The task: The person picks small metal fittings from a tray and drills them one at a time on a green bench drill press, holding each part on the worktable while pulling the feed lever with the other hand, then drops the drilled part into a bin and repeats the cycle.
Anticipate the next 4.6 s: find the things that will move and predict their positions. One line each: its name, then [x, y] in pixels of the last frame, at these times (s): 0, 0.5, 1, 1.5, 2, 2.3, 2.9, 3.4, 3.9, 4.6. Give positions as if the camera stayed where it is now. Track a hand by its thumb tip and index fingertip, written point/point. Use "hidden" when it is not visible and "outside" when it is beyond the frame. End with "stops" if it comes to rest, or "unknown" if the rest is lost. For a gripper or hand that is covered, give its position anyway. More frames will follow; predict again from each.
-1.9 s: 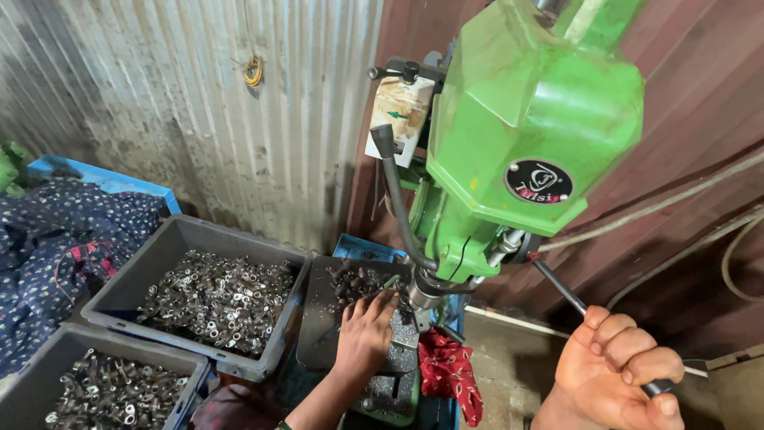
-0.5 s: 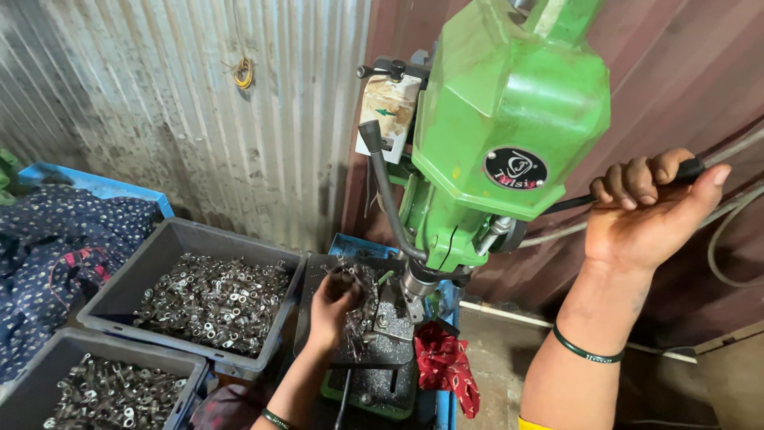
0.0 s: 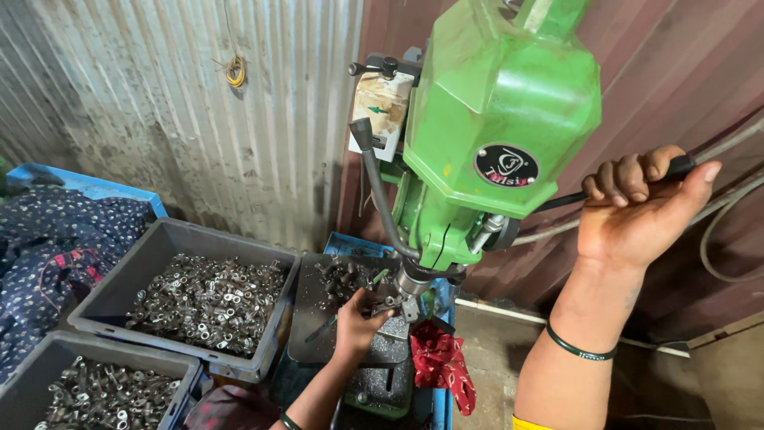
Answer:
black drill press feed lever: [603, 191] [568, 296] [571, 294] [603, 199] [601, 200] [597, 252] [572, 302] [607, 233] stops
small metal fitting: hidden hidden hidden [372, 292] [391, 303] [389, 298] [390, 297] hidden hidden hidden
left hand: [395, 308]/[384, 292] [386, 312]/[386, 290] [347, 305]/[340, 270] [375, 290]/[375, 300] [391, 312]/[386, 301] [384, 304]/[383, 296] [385, 303]/[384, 296] [320, 296]/[328, 277] [322, 321]/[335, 302] [320, 298]/[320, 288]
right hand: [718, 173]/[647, 195] [637, 372]/[599, 350] [653, 364]/[606, 340] [732, 182]/[651, 216] [723, 187]/[649, 219] [707, 278]/[646, 291] [639, 367]/[601, 358] [723, 255]/[666, 255] [749, 246]/[670, 253] [759, 251]/[668, 251]

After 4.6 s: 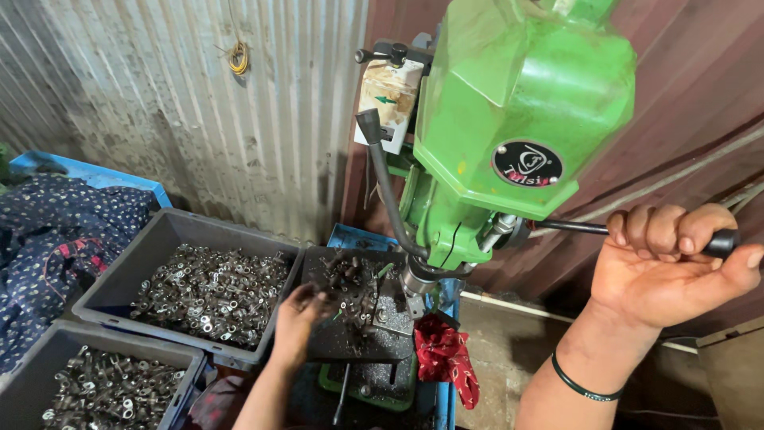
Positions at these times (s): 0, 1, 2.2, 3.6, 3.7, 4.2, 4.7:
black drill press feed lever: [623, 233] [617, 248] [623, 229] [612, 259] [621, 231] [623, 221] [623, 222]
small metal fitting: hidden [389, 303] [380, 293] [390, 292] [379, 287] hidden hidden
left hand: [324, 293]/[324, 282] [398, 304]/[389, 287] [376, 297]/[376, 284] [381, 296]/[387, 288] [377, 294]/[375, 286] [331, 280]/[332, 258] [335, 296]/[328, 281]
right hand: outside/[693, 254] [747, 290]/[665, 292] outside/[685, 249] [738, 310]/[663, 295] outside/[680, 262] outside/[688, 237] [758, 238]/[670, 247]

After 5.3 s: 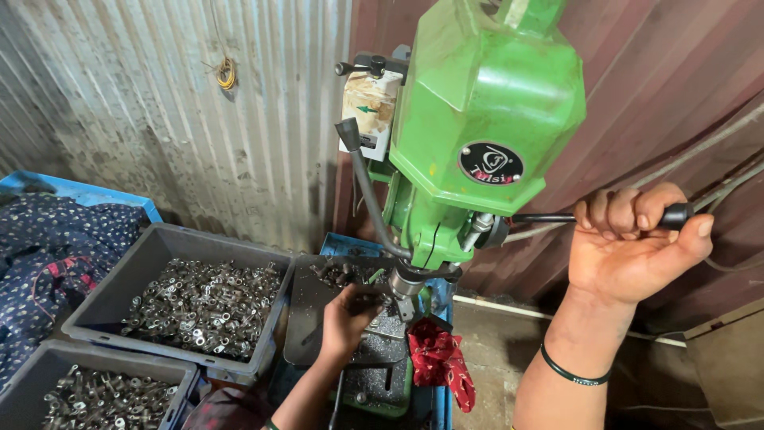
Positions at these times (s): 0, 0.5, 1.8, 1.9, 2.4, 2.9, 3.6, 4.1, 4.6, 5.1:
black drill press feed lever: [594, 219] [594, 218] [600, 197] [599, 196] [597, 208] [591, 243] [564, 292] [600, 204] stops
small metal fitting: [369, 300] [379, 306] [363, 300] [365, 304] [380, 305] [386, 299] [386, 296] [380, 299] hidden hidden
left hand: [382, 308]/[377, 294] [389, 310]/[380, 301] [364, 303]/[361, 296] [361, 310]/[362, 298] [376, 310]/[376, 301] [382, 314]/[380, 293] [374, 323]/[378, 288] [373, 308]/[375, 300] [318, 316]/[318, 298] [337, 331]/[340, 317]
right hand: [717, 221]/[639, 238] [714, 224]/[638, 238] [714, 187]/[642, 208] [711, 189]/[639, 210] [711, 213]/[639, 230] [714, 292]/[631, 280] [650, 359]/[596, 342] [691, 195]/[649, 213] [702, 190]/[649, 204] [708, 194]/[648, 205]

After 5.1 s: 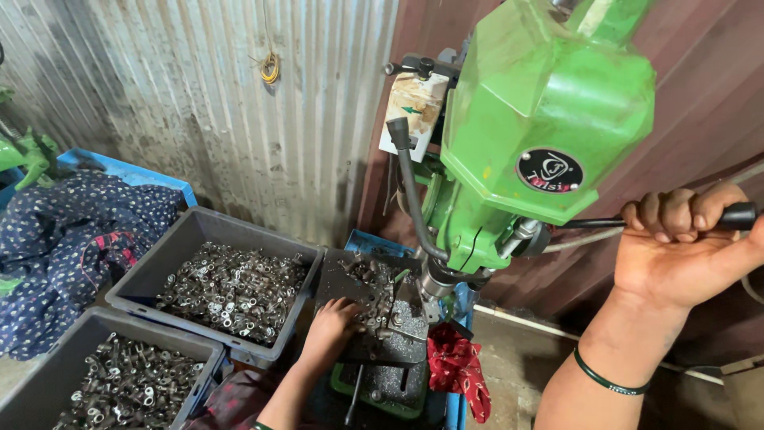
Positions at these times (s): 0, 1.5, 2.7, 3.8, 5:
black drill press feed lever: [647, 222] [594, 313] [642, 216] [612, 297] [641, 246]
left hand: [360, 327]/[364, 313] [392, 300]/[383, 274] [410, 311]/[406, 306] [408, 304]/[407, 297] [371, 314]/[367, 296]
right hand: outside/[704, 227] [675, 394]/[622, 373] outside/[692, 236] [733, 365]/[647, 345] outside/[696, 272]

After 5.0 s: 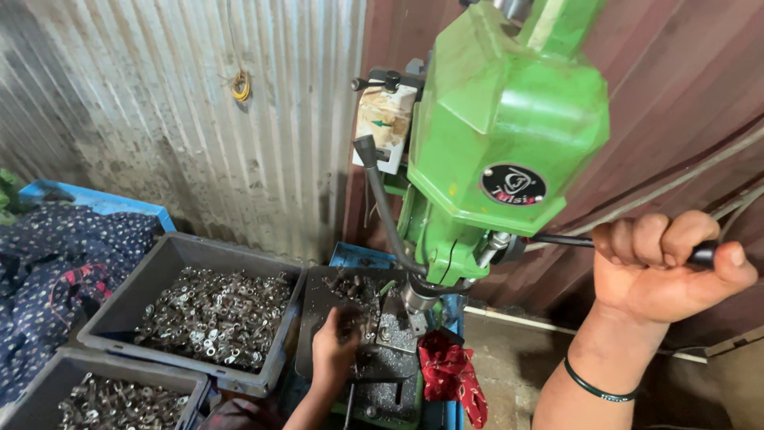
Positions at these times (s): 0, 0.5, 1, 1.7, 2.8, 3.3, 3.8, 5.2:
black drill press feed lever: [615, 245] [611, 245] [577, 312] [582, 315] [619, 213] [582, 314] [610, 273] [616, 222]
small metal fitting: [349, 325] [389, 318] [397, 315] [395, 314] hidden hidden hidden hidden
left hand: [359, 329]/[353, 312] [398, 323]/[391, 306] [396, 320]/[391, 305] [393, 322]/[390, 309] [393, 324]/[392, 310] [392, 317]/[390, 305] [394, 319]/[388, 312] [393, 328]/[382, 307]
right hand: [738, 251]/[669, 267] [737, 247]/[666, 266] [657, 387]/[621, 368] [682, 391]/[632, 363] [742, 190]/[670, 222] [663, 390]/[619, 373] outside/[669, 304] [762, 205]/[673, 236]

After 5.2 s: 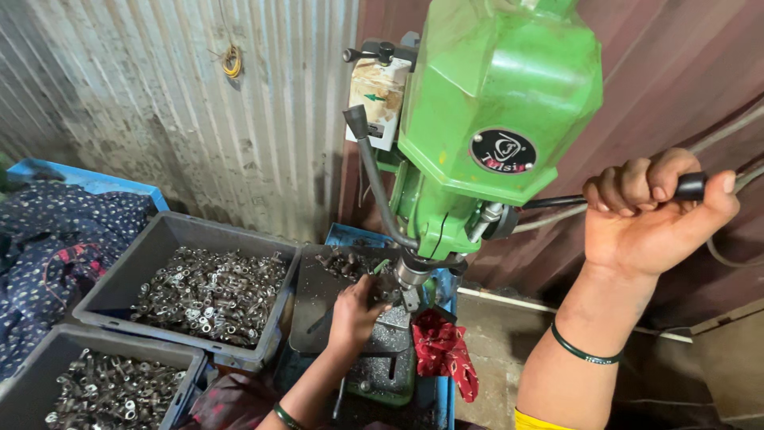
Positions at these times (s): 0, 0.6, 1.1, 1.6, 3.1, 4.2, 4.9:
black drill press feed lever: [606, 197] [605, 198] [570, 285] [571, 285] [569, 282] [614, 238] [607, 243]
left hand: [387, 305]/[376, 284] [386, 297]/[379, 291] [394, 294]/[382, 275] [348, 281]/[342, 273] [383, 292]/[383, 286] stops
right hand: [749, 178]/[661, 210] [733, 184]/[665, 202] [673, 343]/[611, 330] [663, 354]/[607, 330] [648, 351]/[602, 338] [720, 254]/[667, 278] [733, 271]/[662, 274]

